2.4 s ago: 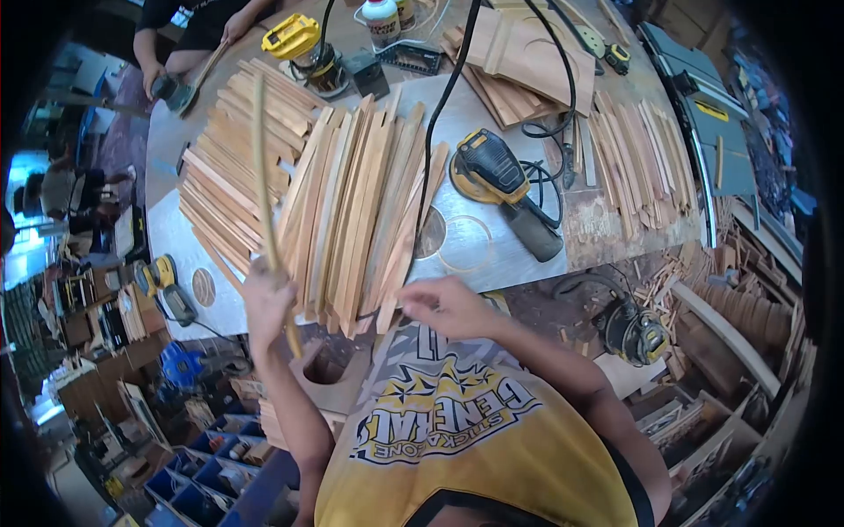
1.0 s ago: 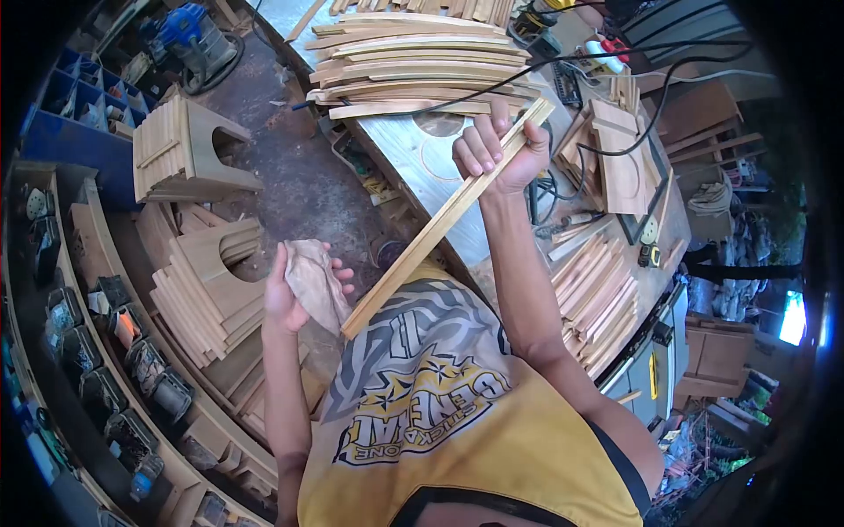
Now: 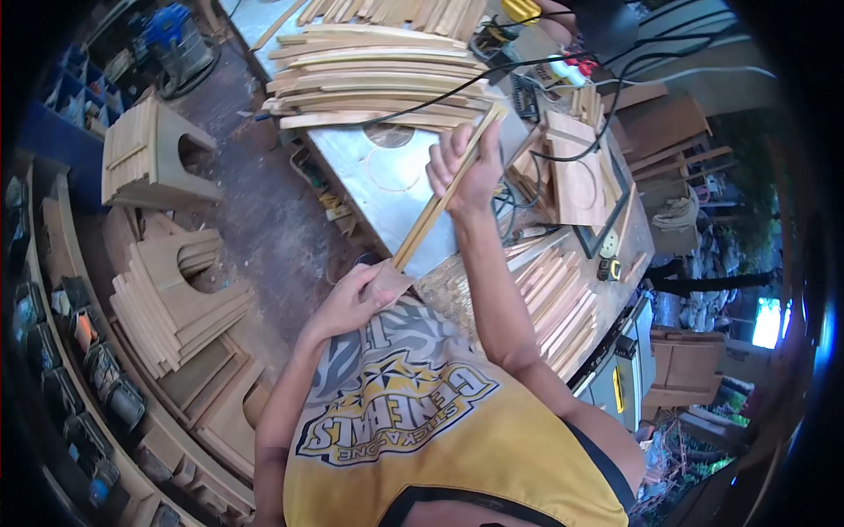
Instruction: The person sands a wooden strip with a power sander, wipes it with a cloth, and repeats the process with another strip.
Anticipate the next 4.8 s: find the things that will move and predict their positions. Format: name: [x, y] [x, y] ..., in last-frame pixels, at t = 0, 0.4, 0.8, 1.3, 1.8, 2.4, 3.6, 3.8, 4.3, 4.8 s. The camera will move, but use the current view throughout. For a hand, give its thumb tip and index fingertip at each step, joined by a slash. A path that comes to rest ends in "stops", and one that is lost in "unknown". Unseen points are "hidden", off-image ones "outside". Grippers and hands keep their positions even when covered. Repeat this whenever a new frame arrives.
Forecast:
pale curved wooden strip: [442, 199] [429, 207] [384, 220] [391, 225] [391, 230] [391, 236] [393, 256] [407, 245] [412, 251] [417, 257]
yellow and black power sander: [463, 180] [463, 180] [478, 189] [437, 203] [415, 211] [419, 203] [420, 224] [446, 207] [412, 230] [454, 217]
beige cloth: [386, 282] [383, 273] [345, 263] [362, 247] [378, 238] [367, 265] [379, 268] [375, 271] [384, 264] [373, 272]
left hand: [390, 292]/[389, 265] [397, 287]/[383, 274] [355, 276]/[343, 270] [360, 263]/[345, 262] [369, 257]/[363, 255] [363, 283]/[358, 281] [367, 285]/[360, 282] [365, 289]/[356, 285] [371, 279]/[361, 274] [363, 289]/[351, 279]
right hand: [504, 118]/[462, 149] [485, 131]/[468, 134] [469, 178]/[478, 137] [425, 207]/[427, 169] [407, 214]/[405, 189] [408, 202]/[403, 173] [411, 230]/[403, 202] [428, 209]/[424, 180] [398, 235]/[389, 206] [440, 217]/[434, 189]

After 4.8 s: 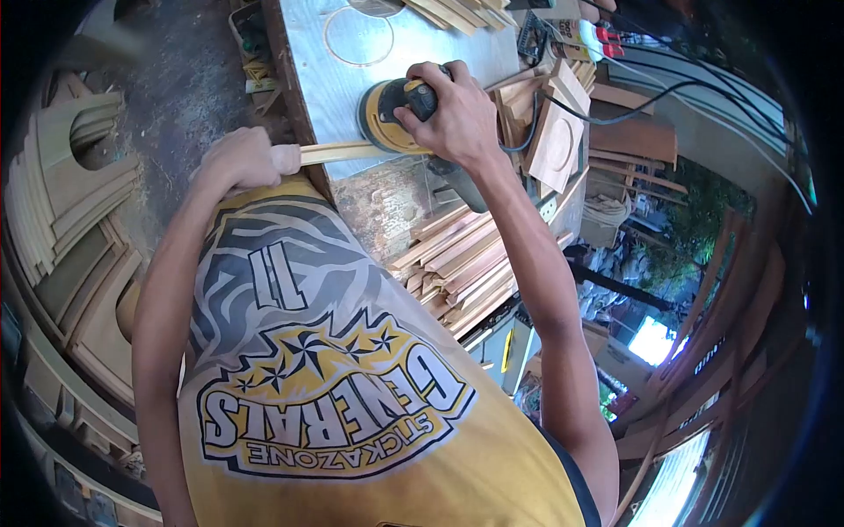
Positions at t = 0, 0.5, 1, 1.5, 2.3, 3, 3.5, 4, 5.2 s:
pale curved wooden strip: [348, 152] [327, 142] [326, 162] [321, 152] [315, 153] [276, 146] [206, 130] outside outside
yellow and black power sander: [409, 119] [451, 96] [373, 114] [387, 127] [429, 120] [323, 121] [441, 74] [446, 66] [486, 75]
beige cloth: [285, 158] [245, 157] [256, 169] [260, 168] [234, 174] [243, 159] [128, 258] [51, 189] [299, 130]
left hand: [266, 178]/[254, 162] [231, 180]/[214, 165] [239, 191]/[222, 171] [246, 191]/[227, 180] [221, 196]/[206, 181] [234, 177]/[216, 171] [144, 258]/[139, 258] [76, 172]/[65, 166] [288, 118]/[312, 104]
right hand: [403, 109]/[411, 73] [451, 88]/[464, 53] [374, 117]/[377, 82] [390, 124]/[393, 87] [430, 115]/[437, 83] [333, 127]/[317, 82] [437, 56]/[458, 28] [436, 37]/[474, 18] [363, 79]/[331, 75]

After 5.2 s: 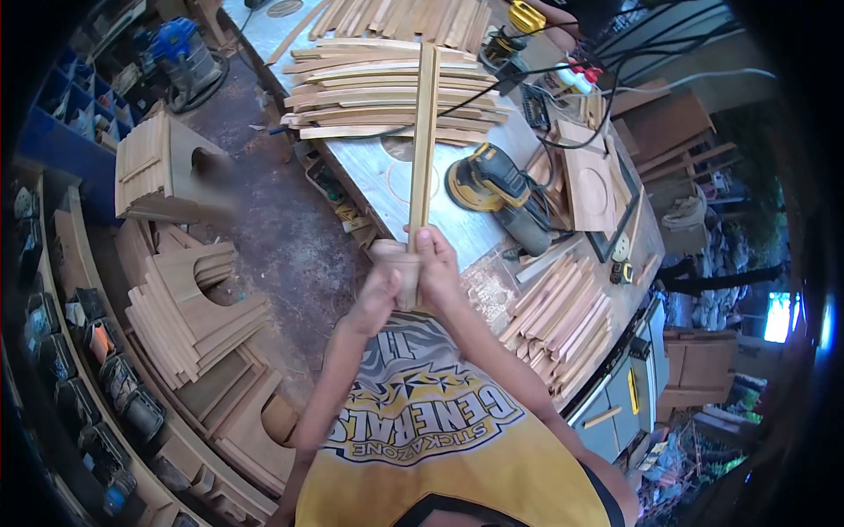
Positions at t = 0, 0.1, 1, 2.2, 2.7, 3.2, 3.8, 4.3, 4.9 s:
pale curved wooden strip: [423, 158] [436, 161] [396, 234] [381, 201] [394, 209] [393, 219] [378, 234] [387, 237] [394, 232]
yellow and black power sander: [493, 187] [493, 187] [477, 183] [443, 200] [466, 193] [438, 181] [485, 174] [424, 208] [454, 191]
beige cloth: [398, 267] [410, 274] [361, 285] [343, 240] [351, 248] [347, 254] [327, 274] [352, 266] [351, 270]
left hand: [389, 263]/[401, 249] [395, 258]/[418, 252] [371, 286]/[350, 285] [331, 248]/[329, 241] [338, 251]/[337, 246] [334, 257]/[333, 251] [317, 279]/[315, 273] [339, 271]/[337, 266] [339, 273]/[336, 271]
right hand: [423, 225]/[404, 227] [426, 228]/[406, 227] [477, 184]/[494, 145] [435, 192]/[431, 165] [460, 181]/[461, 151] [425, 172]/[421, 142] [478, 167]/[478, 137] [427, 205]/[416, 176] [445, 187]/[441, 157]

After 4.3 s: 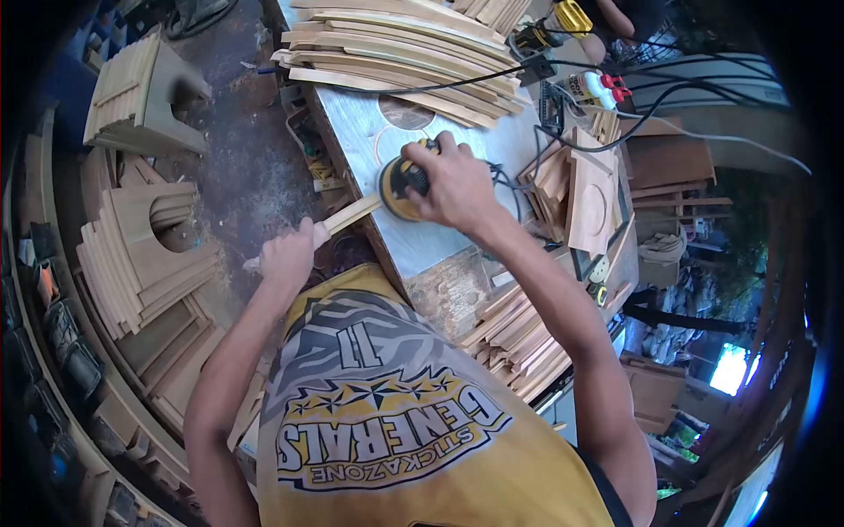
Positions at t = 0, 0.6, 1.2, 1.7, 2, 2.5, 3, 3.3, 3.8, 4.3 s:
pale curved wooden strip: [361, 208] [371, 203] [343, 227] [322, 149] [355, 113] [396, 71] [417, 33] stops
yellow and black power sander: [414, 186] [451, 174] [460, 170] [466, 153] [477, 152] stops
beige cloth: [316, 235] [315, 239] [271, 261] [123, 181] [141, 78] outside outside outside outside [414, 27]
reddish-brown wooden strip: hidden hidden hidden hidden hidden hidden hidden hidden outside [529, 14]
left hand: [301, 238]/[300, 232] [300, 241]/[297, 237] [253, 259]/[252, 254] [128, 170]/[122, 144] [148, 55]/[156, 25] outside outside [479, 9]/outside outside [429, 49]/[411, 58]
right hand: [420, 184]/[415, 147] [444, 167]/[448, 133] [453, 151]/[461, 122] [468, 127]/[482, 99] [472, 137]/[489, 110] [472, 138]/[493, 116] [470, 126]/[500, 119] [480, 119]/[513, 118] [495, 129]/[540, 134] [519, 8]/[533, 27]

